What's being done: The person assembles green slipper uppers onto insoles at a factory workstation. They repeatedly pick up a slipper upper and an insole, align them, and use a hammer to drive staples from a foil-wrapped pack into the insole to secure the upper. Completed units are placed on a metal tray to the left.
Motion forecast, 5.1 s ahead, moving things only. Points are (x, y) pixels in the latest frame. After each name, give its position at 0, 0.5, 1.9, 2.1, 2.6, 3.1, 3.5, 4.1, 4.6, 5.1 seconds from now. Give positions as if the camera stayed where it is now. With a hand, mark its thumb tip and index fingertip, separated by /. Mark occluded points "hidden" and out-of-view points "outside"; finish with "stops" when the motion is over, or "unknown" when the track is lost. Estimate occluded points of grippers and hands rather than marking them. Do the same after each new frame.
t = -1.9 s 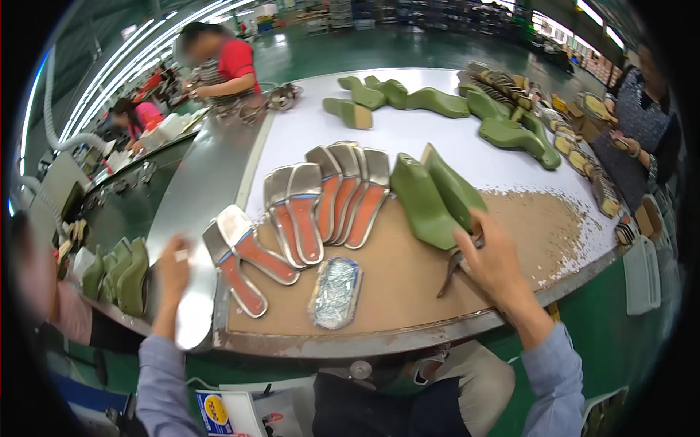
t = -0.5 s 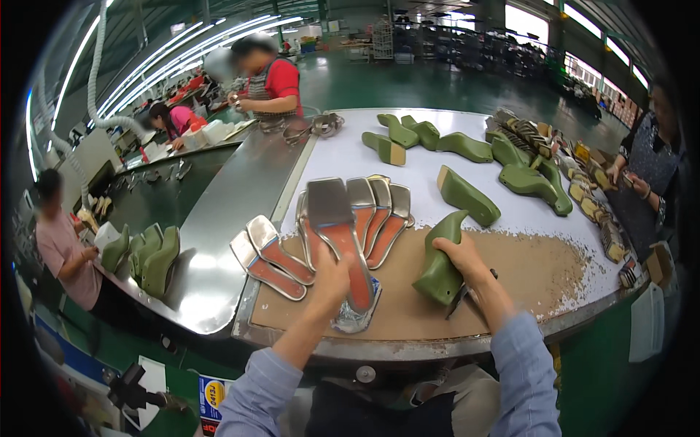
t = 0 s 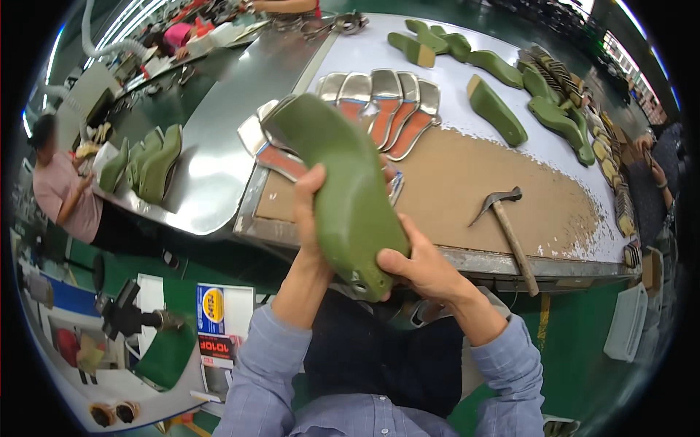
wooden-handled hammer: (509, 232) (509, 232) (509, 232) (509, 232) (508, 222) (515, 256) (456, 280) (502, 293) (591, 270) (606, 312)
green shoe last: (345, 197) (325, 272) (326, 270) (323, 271) (330, 260) (331, 261) (327, 260) (328, 268) (327, 267) (333, 265)
silver and orange insole: (349, 185) (327, 268) (341, 265) (342, 264) (352, 260) (350, 260) (339, 262) (345, 268) (338, 271) (340, 271)
left hand: (311, 161)/(364, 149) (261, 254)/(260, 227) (373, 193)/(370, 188) (379, 210)/(373, 206) (382, 264)/(384, 257) (381, 271)/(380, 265) (384, 280)/(382, 262) (354, 293)/(363, 254) (356, 291)/(357, 256) (362, 288)/(361, 256)
right hand: (378, 251)/(378, 223) (381, 291)/(382, 263) (375, 293)/(379, 261) (377, 291)/(378, 262) (514, 249)/(510, 221) (514, 293)/(521, 257) (464, 317)/(470, 283) (502, 335)/(516, 300) (531, 341)/(557, 306) (524, 358)/(531, 329)

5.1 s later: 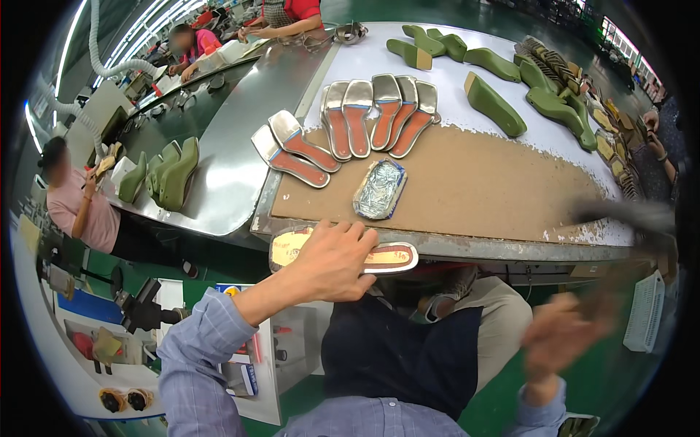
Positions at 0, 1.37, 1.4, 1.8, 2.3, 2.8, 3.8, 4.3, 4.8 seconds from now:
wooden-handled hammer: (607, 279) (506, 196) (505, 196) (505, 197) (465, 191) (440, 187) (515, 192) stops
green shoe last: (341, 257) (197, 183) (197, 183) (192, 192) (235, 202) (224, 205) (193, 187) (184, 182) (184, 182)
green shoe last: (494, 106) (494, 106) (494, 106) (494, 106) (494, 106) (494, 106) (494, 106) (452, 125) (434, 138)
silver and orange insole: (342, 252) hidden hidden hidden (222, 187) (232, 188) hidden hidden hidden
silver and orange insole: (302, 142) (302, 142) (302, 142) (302, 142) (302, 142) (302, 142) (203, 130) (289, 191) (290, 199)
left hand: (368, 276)/(366, 246) (204, 198)/(180, 191) (202, 196)/(178, 188) (214, 200)/(187, 176) (209, 194)/(240, 178) (219, 190)/(225, 176) (188, 140)/(189, 137) (260, 199)/(272, 202) (244, 209)/(254, 213)
right hand: (528, 333)/(532, 302) (525, 227)/(523, 210) (524, 227)/(523, 210) (522, 232)/(520, 213) (464, 259)/(484, 211) (458, 231)/(460, 200) (520, 144)/(534, 137) (480, 141)/(483, 136) (524, 149)/(525, 151)

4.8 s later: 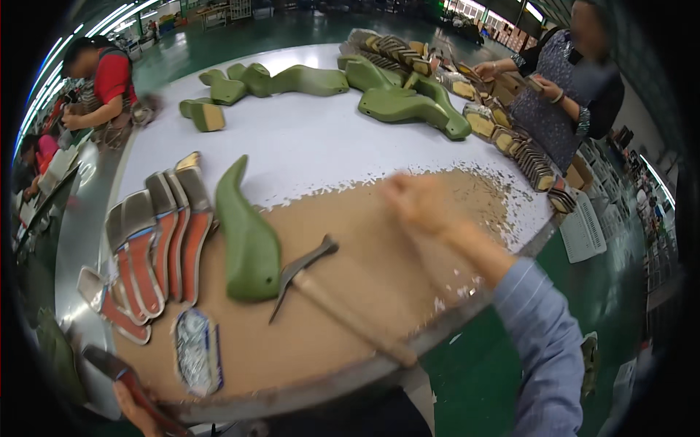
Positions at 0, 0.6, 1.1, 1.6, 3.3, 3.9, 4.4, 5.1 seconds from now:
green shoe last: (247, 238) (247, 238) (247, 238) (247, 238) (247, 238) (247, 238) (261, 336) (195, 362)
green shoe last: (203, 114) (203, 114) (203, 114) (203, 114) (194, 142) (208, 147) stops
green shoe last: (224, 87) (224, 87) (224, 87) (224, 87) (245, 96) (248, 115) stops
green shoe last: (253, 78) (253, 78) (253, 78) (253, 78) (261, 82) (330, 130) (404, 133) (404, 133)
green shoe last: (308, 81) (308, 81) (308, 81) (330, 97) (272, 150) stops
green shoe last: (442, 107) (427, 86) (323, 221) stops
green shoe last: hidden (430, 72) (425, 95) (427, 97) (445, 182) stops
silver and orange insole: (131, 388) (123, 382) (300, 49) (330, 87) (222, 103) (113, 88) (91, 186) (121, 359)
left hand: (114, 382)/(125, 378) (124, 400)/(131, 401) (278, 93)/(274, 95) (332, 99)/(322, 104) (225, 107)/(220, 108) (121, 116)/(131, 130) (161, 396)/(192, 354) unknown
right hand: (382, 192)/(386, 189) (420, 135)/(425, 135) (440, 113)/(444, 90) (445, 108)/(444, 88) (246, 92)/(245, 89) (330, 118)/(326, 112) (223, 321)/(177, 262) (247, 387)/(198, 313)

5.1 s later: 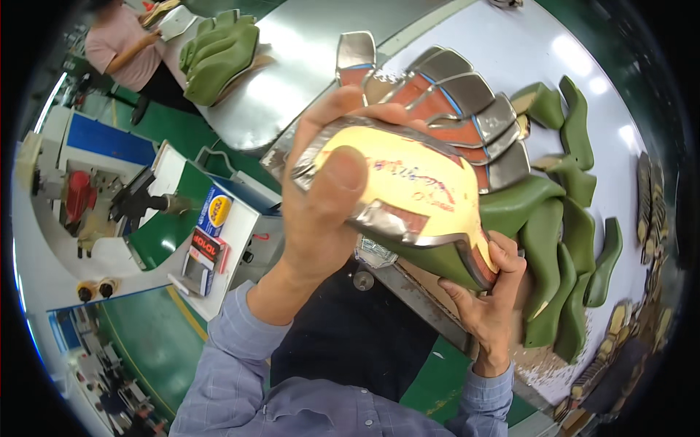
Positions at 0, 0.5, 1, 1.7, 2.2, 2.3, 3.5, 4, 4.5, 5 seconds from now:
wooden-handled hammer: hidden hidden hidden (483, 302) (483, 302) (483, 302) (462, 344) (420, 343) (473, 377) (417, 325)
green shoe last: (410, 224) (363, 236) (352, 241) (337, 249) (342, 244) (338, 249) (323, 253) (320, 256) stops
silver and orange insole: (399, 191) (336, 239) (335, 245) (334, 253) (339, 249) (333, 257) (323, 266) stops
left hand: (350, 159)/(356, 82) (295, 244)/(296, 209) (368, 205)/(360, 174) (390, 232)/(394, 222) (392, 252)/(397, 244) (359, 267)/(365, 259) (367, 288)/(367, 283) (365, 297)/(372, 279) (343, 293)/(354, 263) (345, 291)/(353, 259)
right hand: (435, 285)/(491, 241) (397, 284)/(403, 265) (330, 249)/(350, 220) (354, 288)/(379, 272) (357, 283)/(381, 267) (355, 284)/(380, 261) (435, 374)/(462, 358) (407, 379)/(424, 367) (425, 402)/(459, 391) (399, 372)/(419, 352)

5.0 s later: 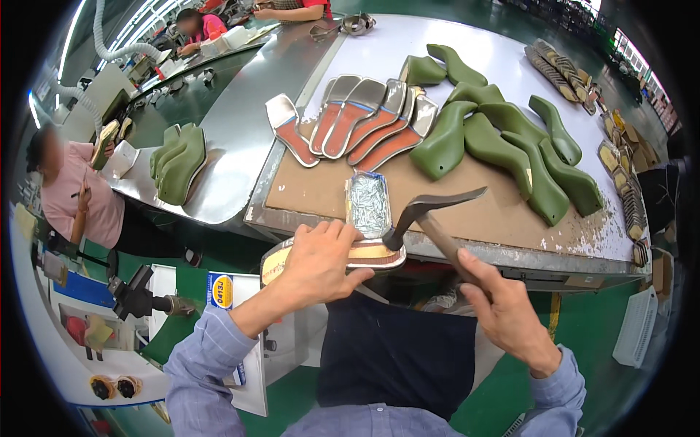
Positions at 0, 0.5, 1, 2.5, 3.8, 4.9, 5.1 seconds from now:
wooden-handled hammer: (443, 243) (459, 240) (425, 243) (496, 197) (504, 224) stops
green shoe last: (331, 262) (333, 262) (323, 262) (210, 162) stops
green shoe last: (441, 141) (441, 141) (441, 141) (441, 141) (369, 187) (329, 270) (327, 270)
silver and orange insole: (353, 117) (353, 117) (353, 117) (354, 111) hidden (331, 258) (328, 257)
left hand: (368, 271)/(357, 236) (368, 273)/(354, 236) (368, 285)/(362, 246) (393, 140)/(389, 130) (335, 141)/(389, 128) (378, 205)/(376, 198) (377, 201)/(373, 196)
right hand: (464, 296)/(462, 255) (469, 286)/(472, 252) (452, 281)/(442, 257) (480, 206)/(494, 178) (409, 235)/(412, 180) (377, 282)/(372, 251) (375, 282)/(369, 251)

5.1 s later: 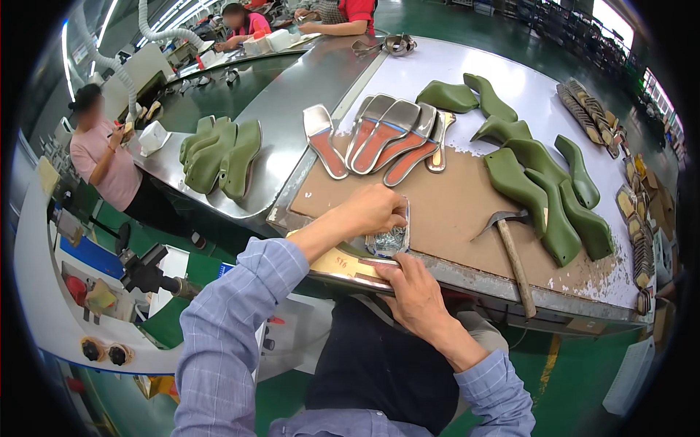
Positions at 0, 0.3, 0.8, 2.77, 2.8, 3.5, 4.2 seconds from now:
wooden-handled hammer: (513, 258) (513, 258) (512, 247) (508, 278) (516, 279) (581, 305) (510, 292)
left hand: (398, 221)/(395, 216) (403, 243)/(394, 237) (397, 272)/(393, 266) (381, 284)/(386, 247) (375, 285)/(384, 243) (373, 295)/(381, 260) (374, 292)/(378, 259)
right hand: (384, 298)/(384, 267) (388, 293)/(386, 267) (508, 269)/(514, 243) (495, 333)/(509, 298) (501, 334)/(516, 299) (514, 355)/(546, 318) (486, 333)/(504, 312)

